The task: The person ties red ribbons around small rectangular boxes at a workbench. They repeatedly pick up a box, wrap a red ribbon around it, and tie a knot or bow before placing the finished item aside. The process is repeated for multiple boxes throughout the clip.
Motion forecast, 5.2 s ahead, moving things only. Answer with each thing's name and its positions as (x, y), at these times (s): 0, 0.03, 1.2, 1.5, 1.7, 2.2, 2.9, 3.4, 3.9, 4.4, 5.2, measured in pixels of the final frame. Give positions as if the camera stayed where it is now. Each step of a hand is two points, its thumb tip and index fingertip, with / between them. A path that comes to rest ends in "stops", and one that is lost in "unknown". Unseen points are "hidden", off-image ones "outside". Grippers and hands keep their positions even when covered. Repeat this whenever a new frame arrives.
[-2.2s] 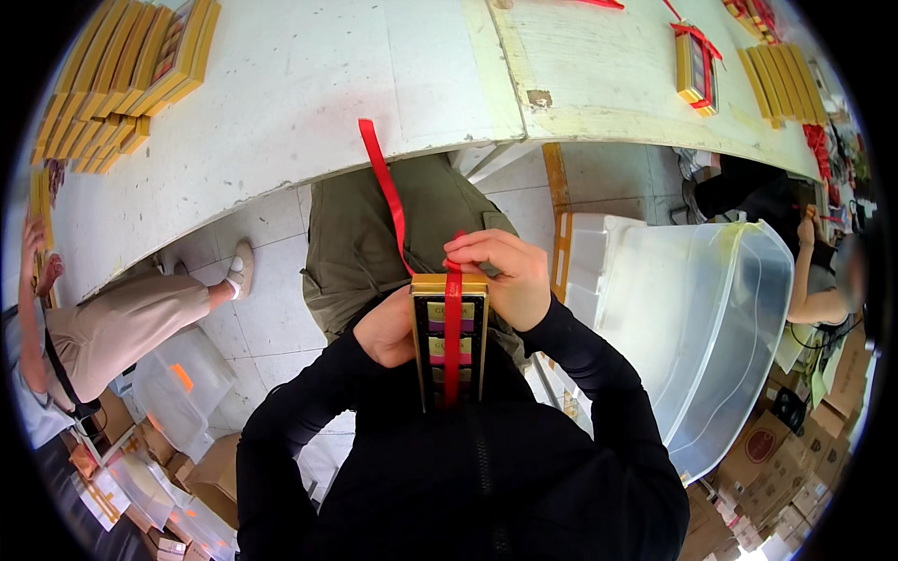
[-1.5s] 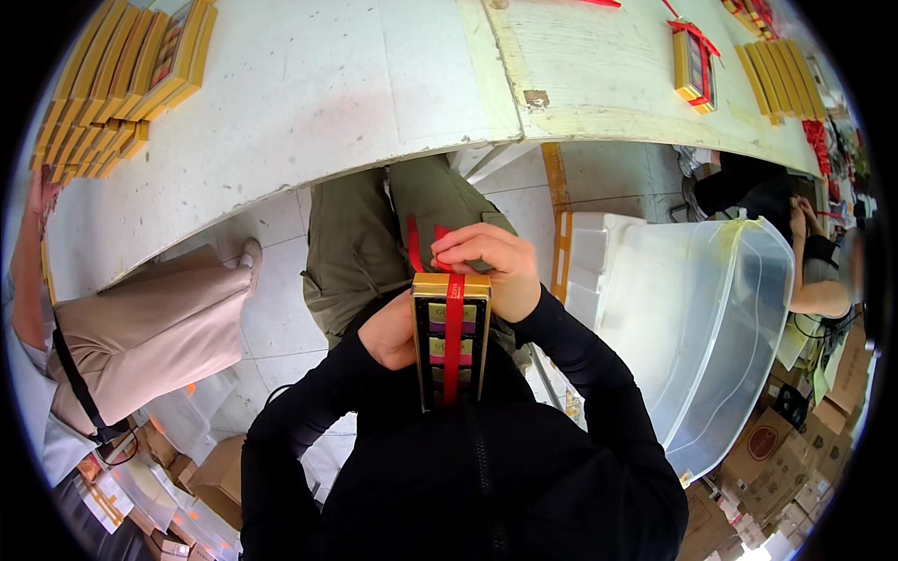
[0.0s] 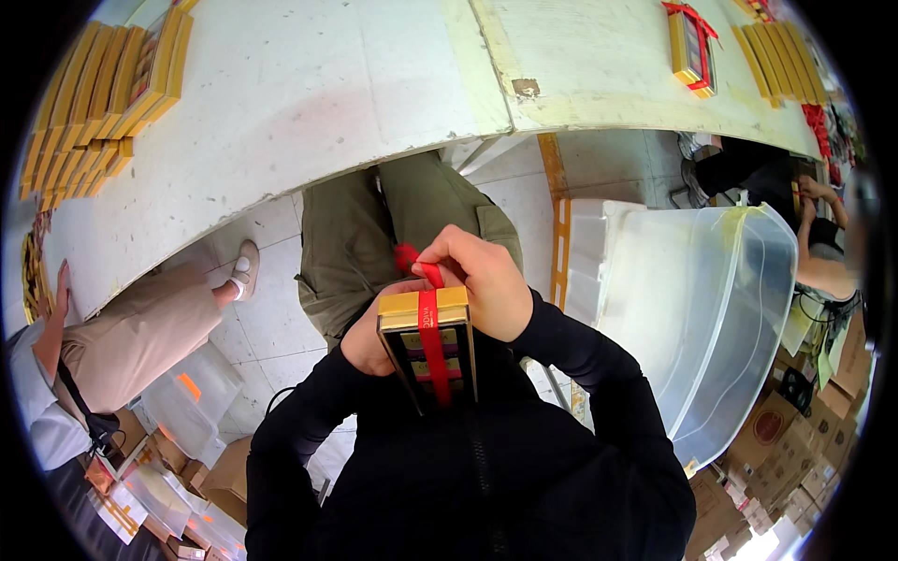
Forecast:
gold box with colorful window: (429, 348) (428, 350) (433, 329) (417, 333) (418, 330) (447, 312) (367, 100) (376, 101) (384, 95) (384, 80) (384, 80)
red ribbon: (428, 311) (427, 313) (437, 290) (415, 303) (415, 301) (454, 288) (359, 58) (358, 41) (378, 48) (373, 30) (381, 35)
left hand: (430, 300)/(445, 291) (430, 298)/(444, 290) (419, 292)/(434, 281) (385, 293)/(430, 288) (378, 292)/(425, 287) (384, 293)/(379, 291) (347, 58)/(337, 57) (347, 16)/(370, 19) (362, 39)/(365, 28) (294, 38)/(332, 25) (300, 51)/(278, 13)
right hand: (425, 281)/(428, 264) (425, 280)/(428, 263) (471, 267)/(468, 285) (487, 305)/(474, 285) (478, 301)/(474, 299) (471, 297)/(471, 282) (416, 14)/(454, 27) (354, 11)/outside (401, 6)/outside outside (398, 44)/(417, 48)

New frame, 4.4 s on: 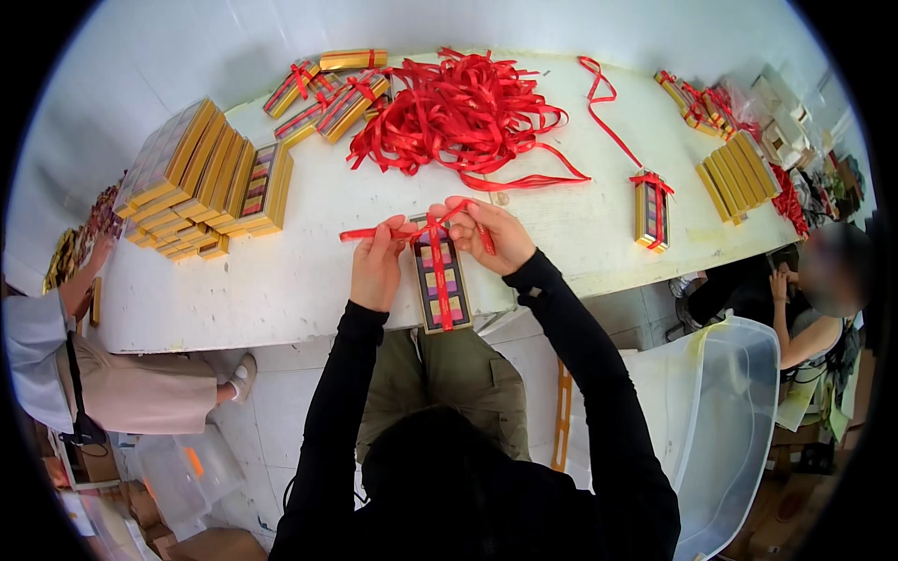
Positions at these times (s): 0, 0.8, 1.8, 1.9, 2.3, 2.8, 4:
gold box with colorful window: (439, 273) (439, 273) (440, 267) (439, 266) (445, 288) (451, 290) (460, 284)
red ribbon: (434, 231) (438, 236) (440, 236) (439, 240) (448, 258) (458, 260) (460, 251)
left hand: (383, 225)/(407, 220) (387, 236)/(378, 206) (431, 241)/(428, 235) (430, 241)/(429, 234) (434, 267)/(442, 258) (449, 261)/(448, 234) (451, 248)/(456, 241)
right hand: (474, 205)/(451, 205) (448, 242)/(458, 244) (445, 239)/(454, 247) (446, 244)/(451, 248) (437, 203)/(428, 206) (480, 179)/(471, 184) (468, 254)/(476, 248)

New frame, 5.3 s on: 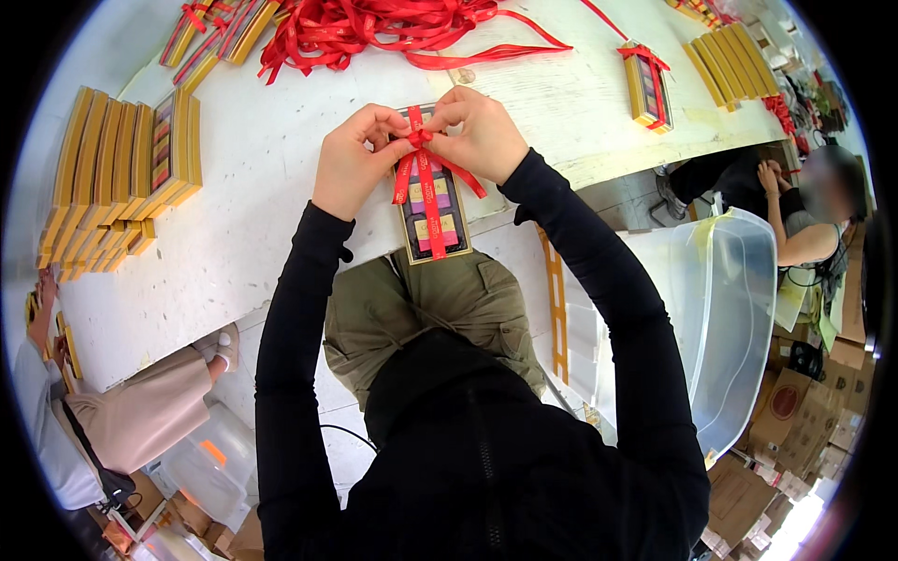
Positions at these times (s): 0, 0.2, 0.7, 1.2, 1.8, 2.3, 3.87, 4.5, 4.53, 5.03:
gold box with colorful window: (428, 187) (429, 186) (437, 187) (419, 188) (418, 188) (420, 182) outside stops
red ribbon: (420, 140) (423, 136) (431, 139) (421, 140) (419, 142) (420, 137) outside stops
gold box with colorful window: (164, 143) (164, 143) (164, 143) (164, 143) (164, 143) (164, 143) (164, 142) (466, 166) stops
red ribbon: hidden hidden hidden hidden hidden hidden hidden (498, 85) (507, 88) (746, 358)
left hand: (410, 144)/(401, 129) (409, 142)/(405, 127) (404, 149)/(408, 126) (408, 126)/(408, 114) (406, 134)/(405, 133) (390, 137)/(380, 140) (203, 175)/(176, 155) (475, 84)/(498, 35) (474, 79)/(499, 40) (426, 25)/(425, 13)
right hand: (428, 141)/(430, 131) (428, 141)/(435, 133) (429, 136)/(437, 131) (426, 141)/(434, 138) (428, 143)/(436, 128) (444, 122)/(460, 129) (249, 131)/(236, 90) (509, 76)/(506, 88) (528, 88)/(521, 99) (831, 405)/(834, 393)

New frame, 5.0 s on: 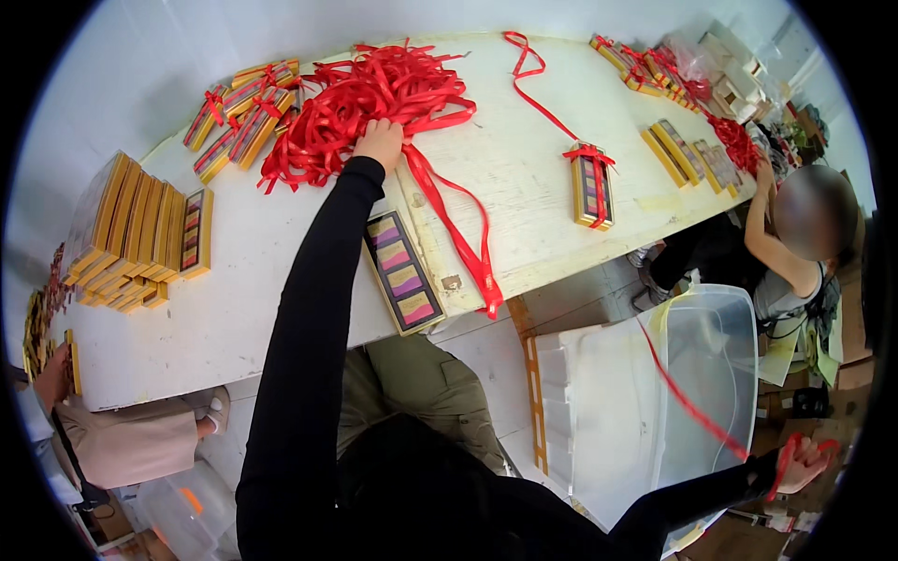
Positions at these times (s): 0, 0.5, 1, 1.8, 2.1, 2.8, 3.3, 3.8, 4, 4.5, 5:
gold box with colorful window: (401, 272) (401, 272) (401, 272) (401, 272) (401, 272) (402, 283) (415, 315) (396, 381) (381, 401) (401, 453) (407, 454)
red ribbon: (716, 428) (473, 368) (491, 229) (429, 296) (388, 257) (398, 274) (411, 302) (379, 363) (360, 384) (391, 424) (401, 425)
red ribbon: (460, 236) (451, 235) (482, 112) (492, 144) stops
left hand: (399, 144)/(398, 133) (391, 267)/(422, 237) (355, 276)/(321, 195) (399, 287)/(393, 278) (319, 219)/(320, 216) (369, 195)/(375, 182) (352, 258)/(346, 241) (358, 304)/(374, 311) (345, 321)/(358, 327) (394, 401)/(403, 409) (409, 412)/(418, 418)
right hand: (819, 445)/(822, 432) (472, 288)/(491, 276) (477, 69)/(472, 47) (439, 323)/(420, 291) (441, 300)/(441, 270) (426, 329)/(424, 352) (431, 371)/(424, 371) (415, 438)/(416, 418) (414, 450)/(415, 438) (424, 414)/(420, 409) (426, 411)/(414, 404)

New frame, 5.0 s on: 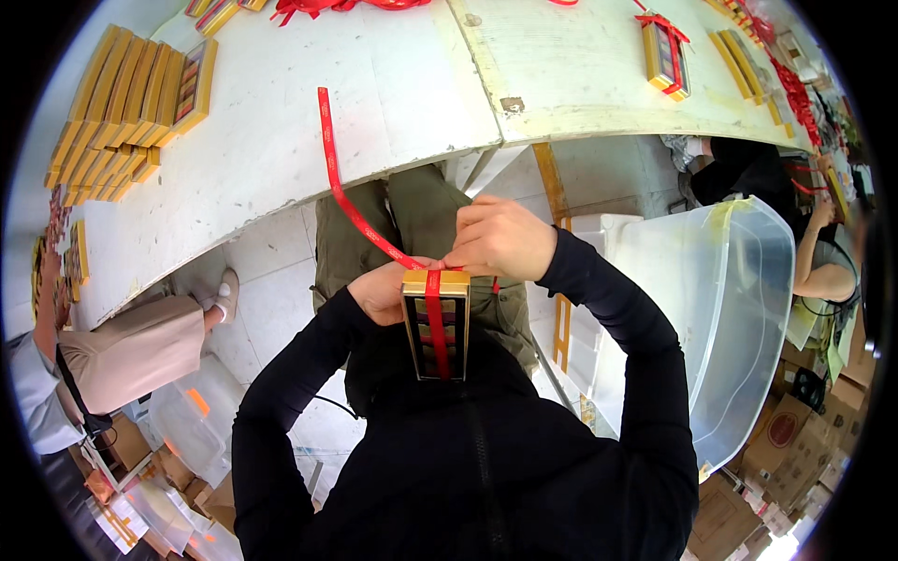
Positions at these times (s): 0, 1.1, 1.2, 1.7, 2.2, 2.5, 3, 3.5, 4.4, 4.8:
gold box with colorful window: (436, 324) (429, 314) (426, 317) (422, 318) (431, 317) (430, 311) (442, 305) (435, 300) (401, 244) (376, 112)
red ribbon: (432, 285) (419, 282) (416, 283) (407, 280) (418, 277) (415, 272) (417, 276) (409, 275) (403, 210) (372, 89)
right hand: (465, 267)/(451, 257) (412, 245)/(398, 234) (412, 244)/(397, 236) (399, 244)/(386, 232) (418, 250)/(413, 222) (426, 233)/(431, 218) (473, 285)/(458, 269) (476, 270)/(478, 273) (406, 199)/(426, 199) (366, 78)/(426, 84)

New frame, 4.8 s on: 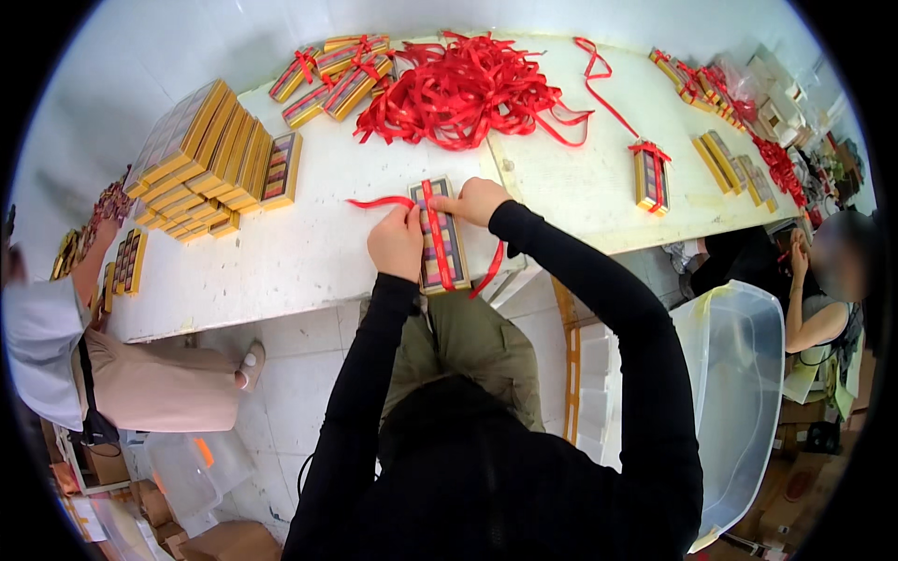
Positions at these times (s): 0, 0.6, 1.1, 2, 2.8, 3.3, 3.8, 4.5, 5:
gold box with colorful window: (438, 236) (445, 237) (442, 230) (493, 239) (458, 245) (443, 243) stops
red ribbon: (432, 215) (440, 200) (462, 217) (508, 226) (453, 231) (439, 229) (439, 232) (440, 231) (438, 222)
left hand: (417, 205)/(411, 216) (426, 201)/(423, 195) (420, 213)/(421, 210) (492, 207)/(502, 191) (378, 199)/(387, 191) (385, 202)/(397, 199) (370, 206)/(361, 195) (405, 236)/(393, 229) (427, 208)/(424, 182)
right hand: (429, 205)/(470, 214) (456, 185)/(448, 183) (518, 189)/(508, 184) (531, 224)/(540, 218) (460, 222)/(463, 179) (437, 220)/(455, 176) (430, 227)/(445, 184) stops

